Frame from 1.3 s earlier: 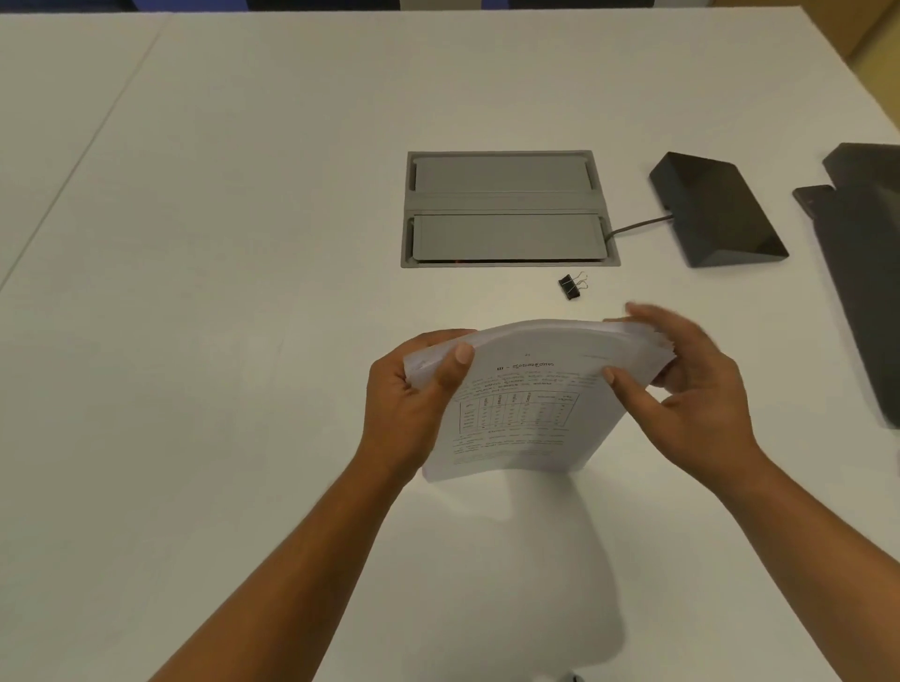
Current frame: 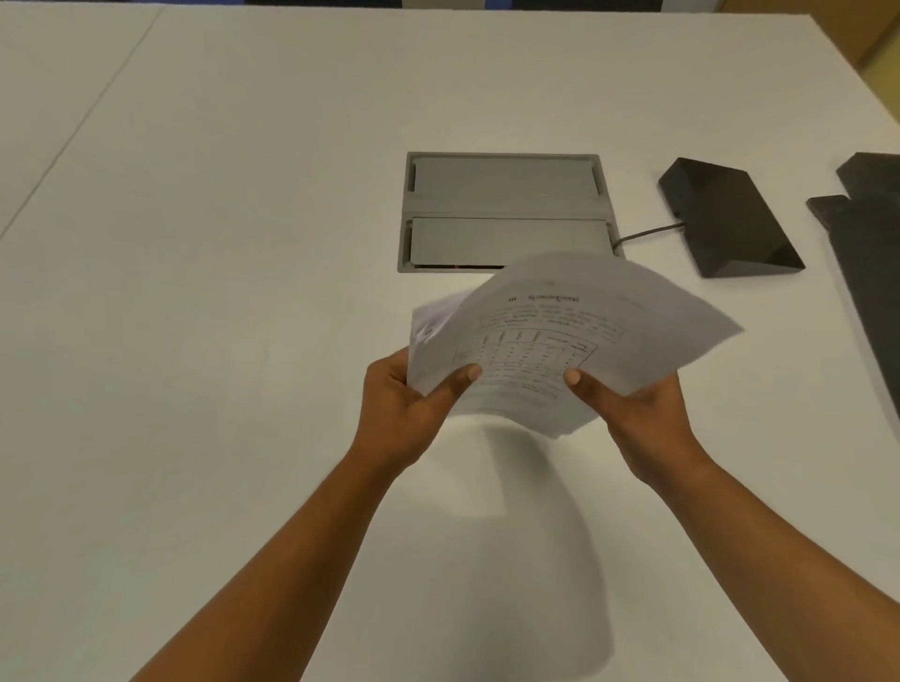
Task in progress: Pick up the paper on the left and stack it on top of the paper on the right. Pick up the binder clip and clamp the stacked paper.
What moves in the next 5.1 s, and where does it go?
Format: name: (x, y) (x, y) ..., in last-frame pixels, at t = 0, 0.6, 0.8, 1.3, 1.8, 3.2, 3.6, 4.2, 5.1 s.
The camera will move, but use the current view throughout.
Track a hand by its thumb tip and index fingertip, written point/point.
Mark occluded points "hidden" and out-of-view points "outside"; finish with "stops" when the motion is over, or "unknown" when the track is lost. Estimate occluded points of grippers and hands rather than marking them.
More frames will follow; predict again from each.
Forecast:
stack of printed white paper: (546, 349) (507, 351) (518, 350) (528, 345) (511, 407) (491, 407) stops
black binder clip: (576, 289) (576, 289) (576, 289) (576, 289) (576, 289) (553, 277) (498, 288) (455, 297) (443, 318)
left hand: (478, 361)/(475, 331) (449, 351)/(443, 326) (465, 363)/(453, 334) (478, 379)/(481, 355) (436, 331)/(443, 327) (429, 322)/(432, 315) (425, 329)/(428, 322) (426, 334)/(429, 325) (428, 337)/(428, 326)
right hand: (568, 371)/(585, 322) (540, 361)/(553, 326) (542, 368)/(558, 324) (534, 396)/(539, 365) (548, 428)/(539, 408) (562, 274)/(571, 275) (509, 292)/(506, 273) (467, 298)/(461, 285) (451, 321)/(440, 300)

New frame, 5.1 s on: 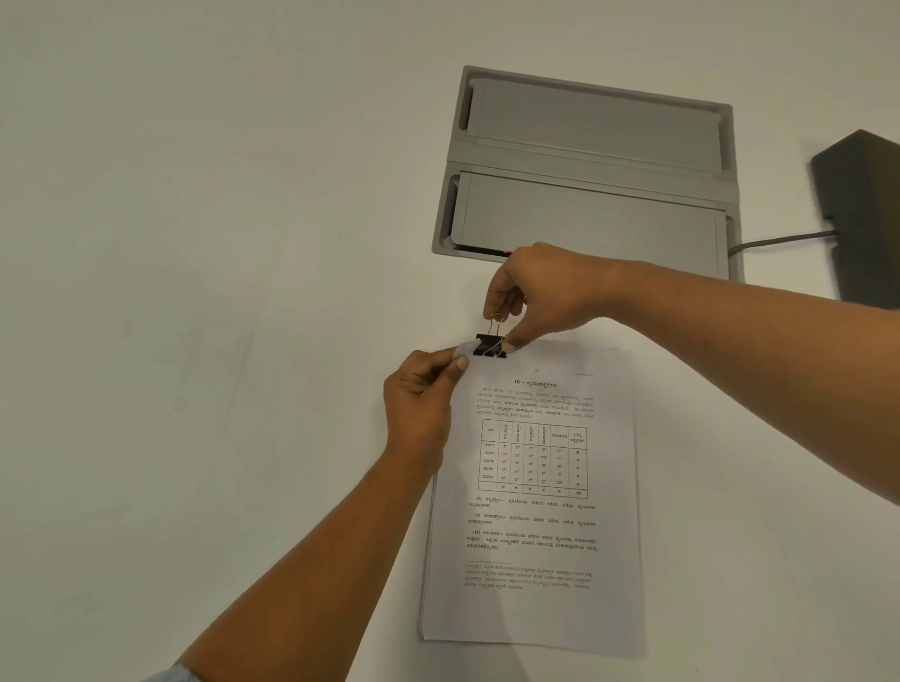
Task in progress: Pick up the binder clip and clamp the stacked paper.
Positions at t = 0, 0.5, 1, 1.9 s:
stack of printed white paper: (536, 489) (532, 492) (553, 463) (539, 427)
black binder clip: (489, 346) (483, 345) (499, 321) (499, 291)
left hand: (464, 362)/(465, 348) (453, 359)/(456, 349) (449, 411)/(451, 396) (479, 413)/(464, 361)
right hand: (500, 351)/(486, 311) (635, 451)/(615, 434) (625, 446)/(616, 427) (596, 423)/(627, 374)

